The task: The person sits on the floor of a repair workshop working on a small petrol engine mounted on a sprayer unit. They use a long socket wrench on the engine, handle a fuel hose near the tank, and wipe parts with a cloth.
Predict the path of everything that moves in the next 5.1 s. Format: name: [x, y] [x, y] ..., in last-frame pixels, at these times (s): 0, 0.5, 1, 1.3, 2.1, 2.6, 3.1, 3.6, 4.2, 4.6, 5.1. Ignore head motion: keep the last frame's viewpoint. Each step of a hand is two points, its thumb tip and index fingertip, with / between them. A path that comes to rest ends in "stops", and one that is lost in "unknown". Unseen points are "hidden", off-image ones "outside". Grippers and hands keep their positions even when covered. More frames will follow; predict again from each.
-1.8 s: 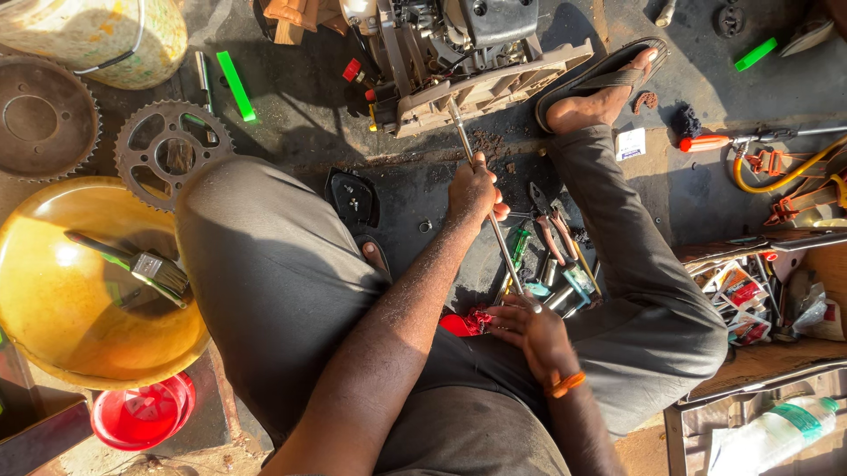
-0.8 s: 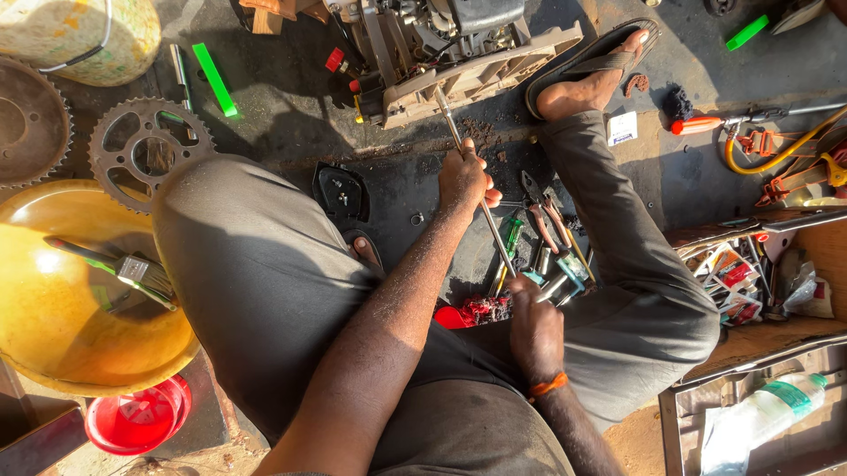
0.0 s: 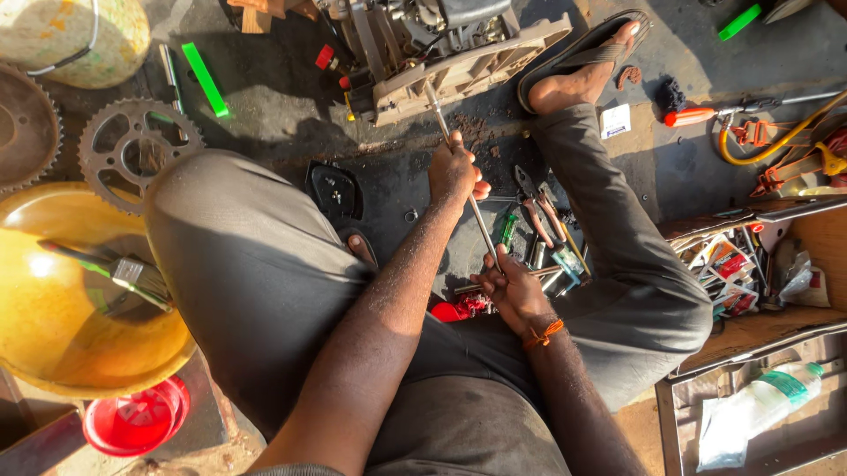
left hand: [455, 132]/[467, 158] [453, 135]/[472, 158] [446, 134]/[464, 151] [450, 135]/[469, 154] [470, 151]/[472, 153] [468, 150]/[470, 149] [469, 149]/[471, 149] [500, 188]/[503, 209] [502, 175]/[503, 197] [500, 165]/[503, 188] [491, 166]/[491, 189]
right hand: [502, 243]/[488, 260] [488, 265]/[494, 263] [479, 259]/[478, 262] [497, 249]/[485, 267] [489, 252]/[494, 256] [481, 253]/[493, 253] [472, 259]/[499, 241] [527, 236]/[473, 259] [493, 291]/[470, 272] [499, 283]/[480, 262] [542, 263]/[536, 232]

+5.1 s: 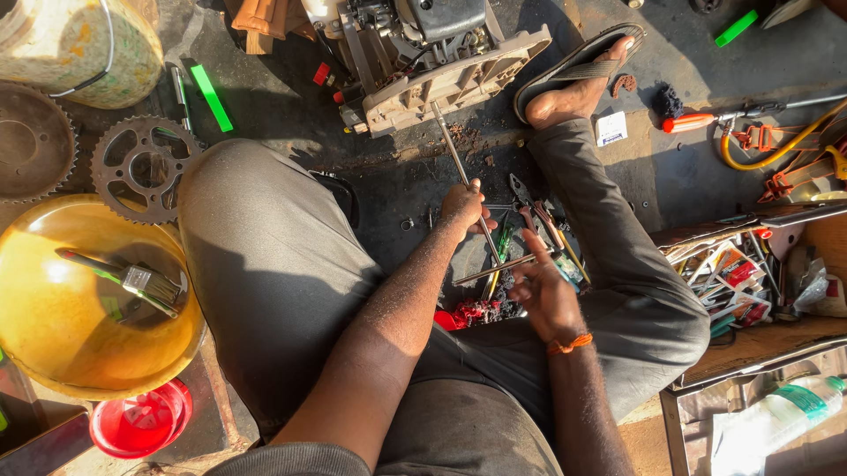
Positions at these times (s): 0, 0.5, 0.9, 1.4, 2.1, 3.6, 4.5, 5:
left hand: [481, 173]/[482, 195] [479, 167]/[480, 188] [475, 169]/[478, 192] [470, 169]/[473, 188] [470, 166]/[474, 187] [469, 164]/[470, 184] [468, 161]/[470, 183] [467, 166]/[470, 177]
right hand: [531, 267]/[526, 237] [523, 266]/[520, 233] [480, 286]/[522, 241] [502, 246]/[472, 265] [515, 243]/[515, 252] [473, 242]/[478, 237] [483, 226]/[479, 244] [480, 252]/[488, 255]

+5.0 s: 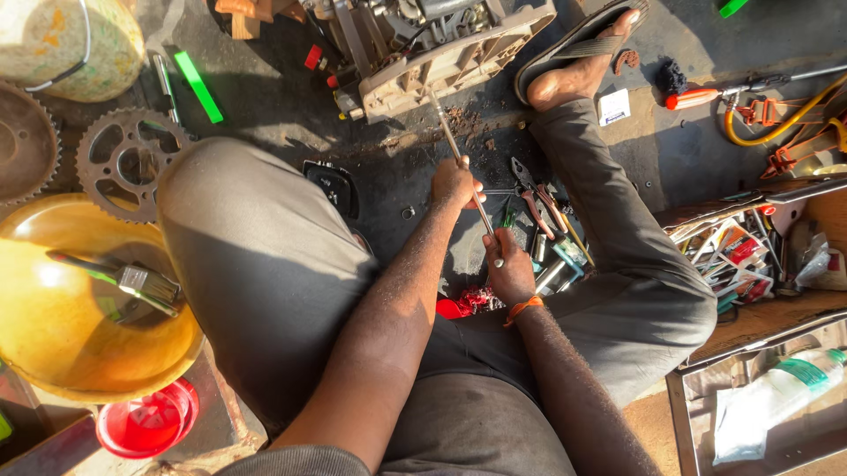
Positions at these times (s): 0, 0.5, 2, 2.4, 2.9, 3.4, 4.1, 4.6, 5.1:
long T-handle socket wrench: [464, 172] [461, 173] [462, 171] [452, 199] [452, 201] hidden hidden [479, 190] [490, 206]
black plastic cover: [332, 188] [332, 188] [332, 188] [332, 188] [332, 188] [332, 188] [329, 190] [245, 224] hidden
left hand: [470, 151]/[472, 162] [465, 151]/[468, 162] [463, 146]/[470, 157] [463, 172]/[467, 189] [420, 100]/[405, 114] [212, 190]/[205, 189] [294, 201]/[270, 199] [245, 231]/[224, 240] [230, 262]/[248, 253]
right hand: [486, 239]/[493, 242] [479, 239]/[489, 236] [496, 217]/[482, 246] [471, 290]/[469, 262] [474, 228]/[483, 220] [508, 246]/[513, 236] [483, 245]/[490, 231] [450, 219]/[456, 203] [428, 223]/[443, 221]

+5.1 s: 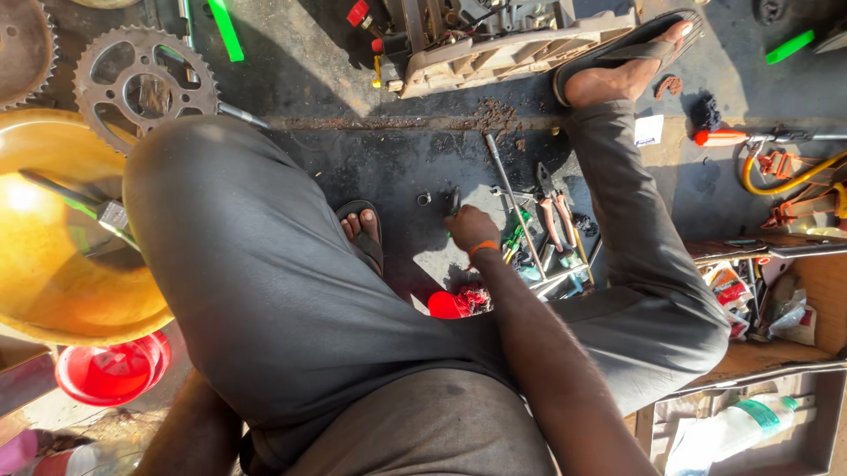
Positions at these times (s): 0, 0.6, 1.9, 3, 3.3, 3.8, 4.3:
left hand: [244, 226]/[261, 217] [249, 200]/[291, 195] [169, 174]/[202, 164] [120, 203]/[177, 175] [146, 130]/[239, 125] [210, 188]/[291, 185] [136, 178]/[244, 169]
right hand: [444, 214]/[459, 214] [488, 196]/[500, 198] [417, 213]/[414, 185] [701, 243]/[689, 217] outside [630, 327]/[587, 298] [669, 320]/[606, 286]

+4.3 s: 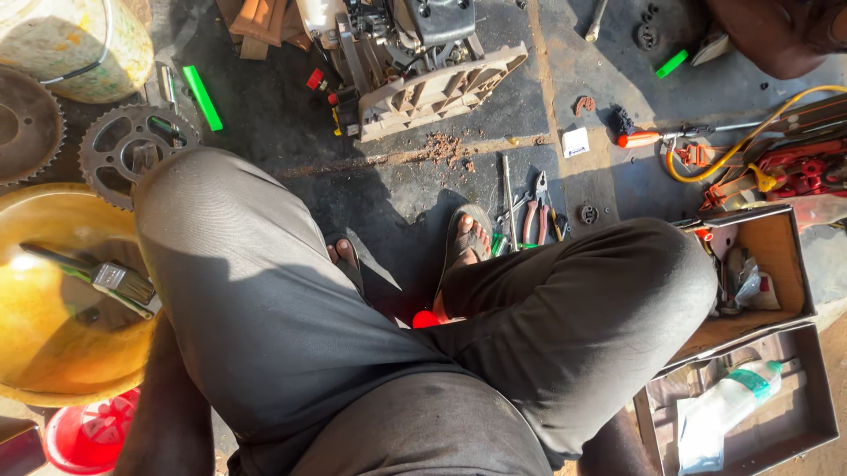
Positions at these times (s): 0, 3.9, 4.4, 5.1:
engine sprayer unit with white tank: [404, 59] hidden outside outside
right hand: [604, 265]/[553, 254] [466, 85]/[455, 108] [596, 33]/[576, 53] [309, 36]/[327, 8]

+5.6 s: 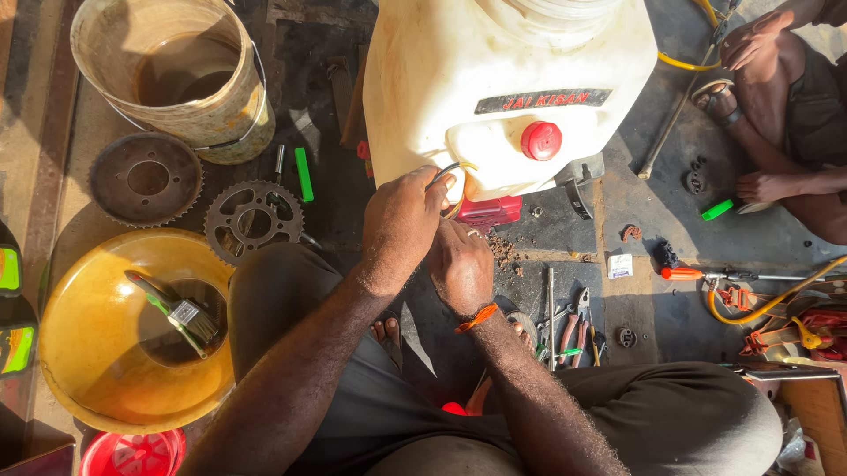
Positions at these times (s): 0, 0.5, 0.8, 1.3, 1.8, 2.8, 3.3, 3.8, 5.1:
yellow and black fuel hoses: [450, 185] [492, 225] [501, 243] [413, 241] [361, 253] [450, 278] [439, 289] stops
dark blue cloth: hidden hidden hidden [733, 427] [615, 433] [578, 267] [430, 245] [452, 260] [454, 250]
left hand: [450, 179]/[440, 188] [473, 197]/[472, 206] [498, 225]/[513, 254] [429, 253]/[433, 268] [369, 267]/[374, 282] [456, 293]/[463, 313] [442, 300]/[449, 318] [447, 304]/[455, 326] [443, 305]/[451, 326]
right hand: [434, 241]/[432, 220] [497, 237]/[502, 245] [519, 259]/[513, 257] [667, 384]/[657, 356] [600, 431]/[638, 439] [626, 241]/[599, 234] [443, 234]/[445, 246] [521, 243]/[509, 263] [490, 232]/[464, 233]

